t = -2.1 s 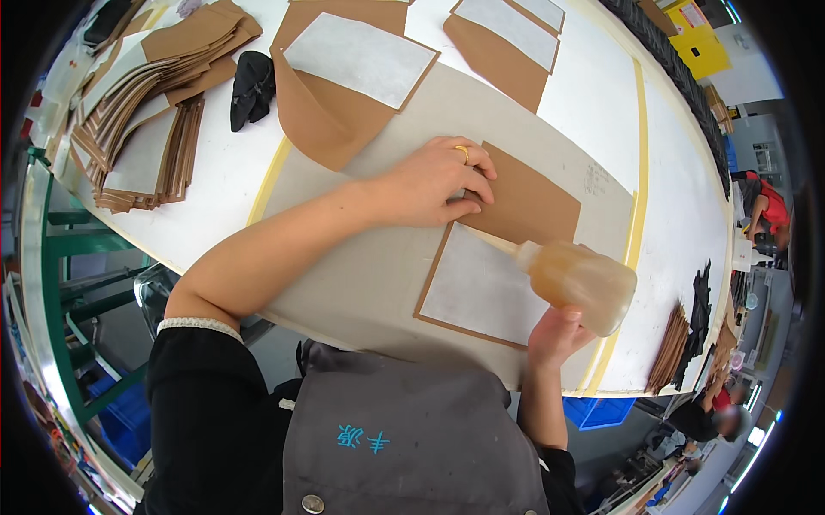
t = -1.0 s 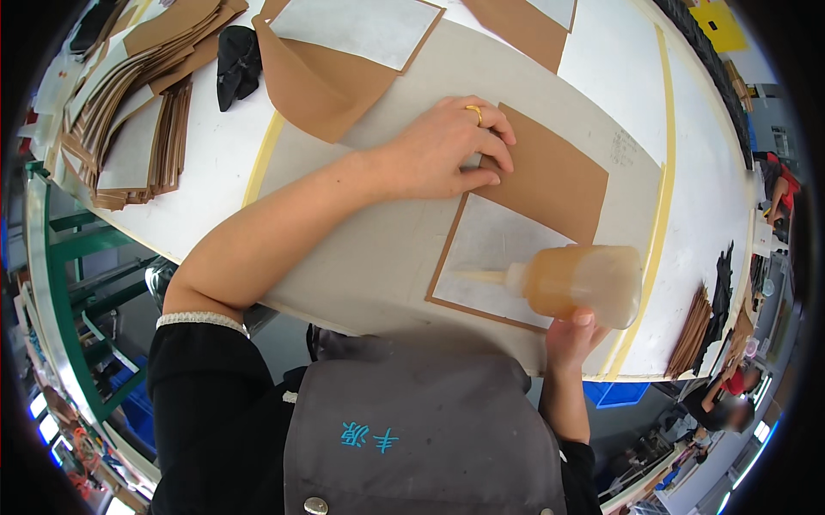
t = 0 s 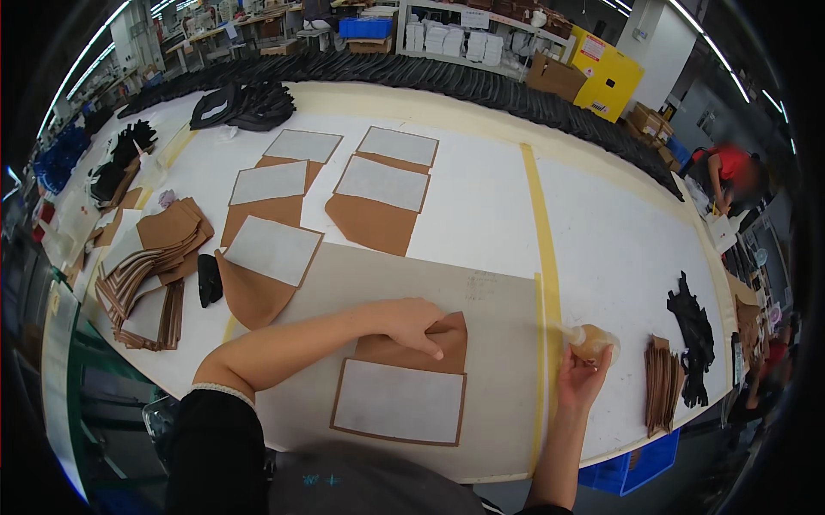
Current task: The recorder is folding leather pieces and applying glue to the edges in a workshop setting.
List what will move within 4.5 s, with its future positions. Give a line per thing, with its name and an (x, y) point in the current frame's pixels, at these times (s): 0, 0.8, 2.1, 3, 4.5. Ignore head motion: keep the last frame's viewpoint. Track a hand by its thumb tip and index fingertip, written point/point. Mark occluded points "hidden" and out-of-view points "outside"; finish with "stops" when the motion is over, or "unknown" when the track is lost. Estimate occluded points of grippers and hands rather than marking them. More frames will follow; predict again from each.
brown leather piece with white lining: (404, 375) (489, 189) (485, 179) stops
stack of lined brown leather pieces: (146, 260) (146, 260) (146, 260) (127, 232) (412, 372)
bundle of brown leather pieces with label: hidden hidden hidden (113, 218) (427, 368)
left hand: (438, 352)/(426, 337) (472, 184)/(473, 194) (161, 240)/(149, 223) (101, 219)/(102, 209) (439, 325)/(442, 319)

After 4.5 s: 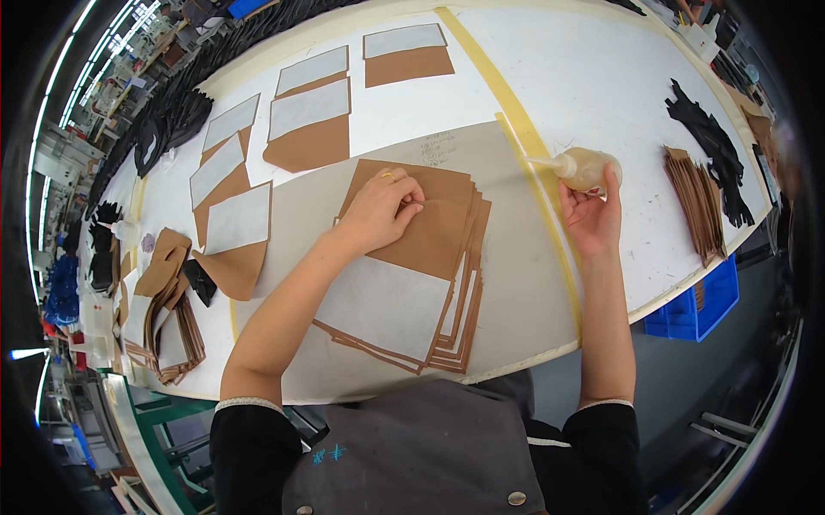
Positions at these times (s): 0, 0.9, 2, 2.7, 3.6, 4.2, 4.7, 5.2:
stack of lined brown leather pieces: (404, 268) (406, 267) (373, 285) (373, 285) (413, 271) (413, 270) (413, 290) (394, 265)
bundle of brown leather pieces with label: (396, 255) (394, 249) (270, 332) (148, 300) (155, 306) stops
left hand: (414, 208)/(415, 201) (418, 198)/(412, 184) (210, 329)/(188, 309) (156, 265)/(145, 242) (357, 225)/(394, 204) (417, 212)/(412, 186) (395, 266)/(412, 243) (398, 224)/(399, 192)

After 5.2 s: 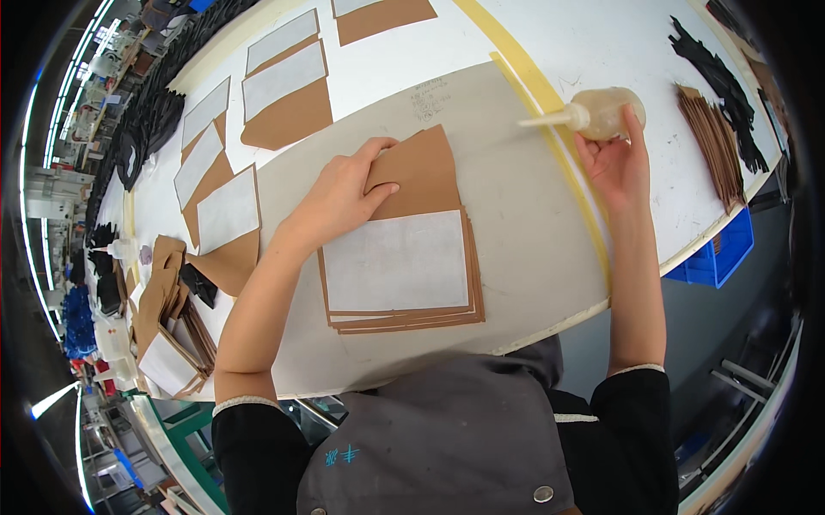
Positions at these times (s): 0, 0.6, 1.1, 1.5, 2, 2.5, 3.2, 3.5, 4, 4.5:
glue squeeze bottle: (605, 113) (604, 201) (593, 191) (591, 190) (585, 183) (603, 220) (565, 316) (506, 329) (516, 228) (420, 234)
left hand: (396, 189)/(392, 153) (440, 301)/(422, 236) (456, 299)/(454, 238) unknown
right hand: (626, 109)/(599, 104) (625, 208)/(605, 184) (606, 198)/(599, 176) (597, 201)/(598, 174) (588, 195)/(598, 162) (605, 235)/(612, 189) (559, 355)/(585, 270) (490, 377)/(520, 278) (538, 248)/(522, 203) (403, 282)/(442, 173)

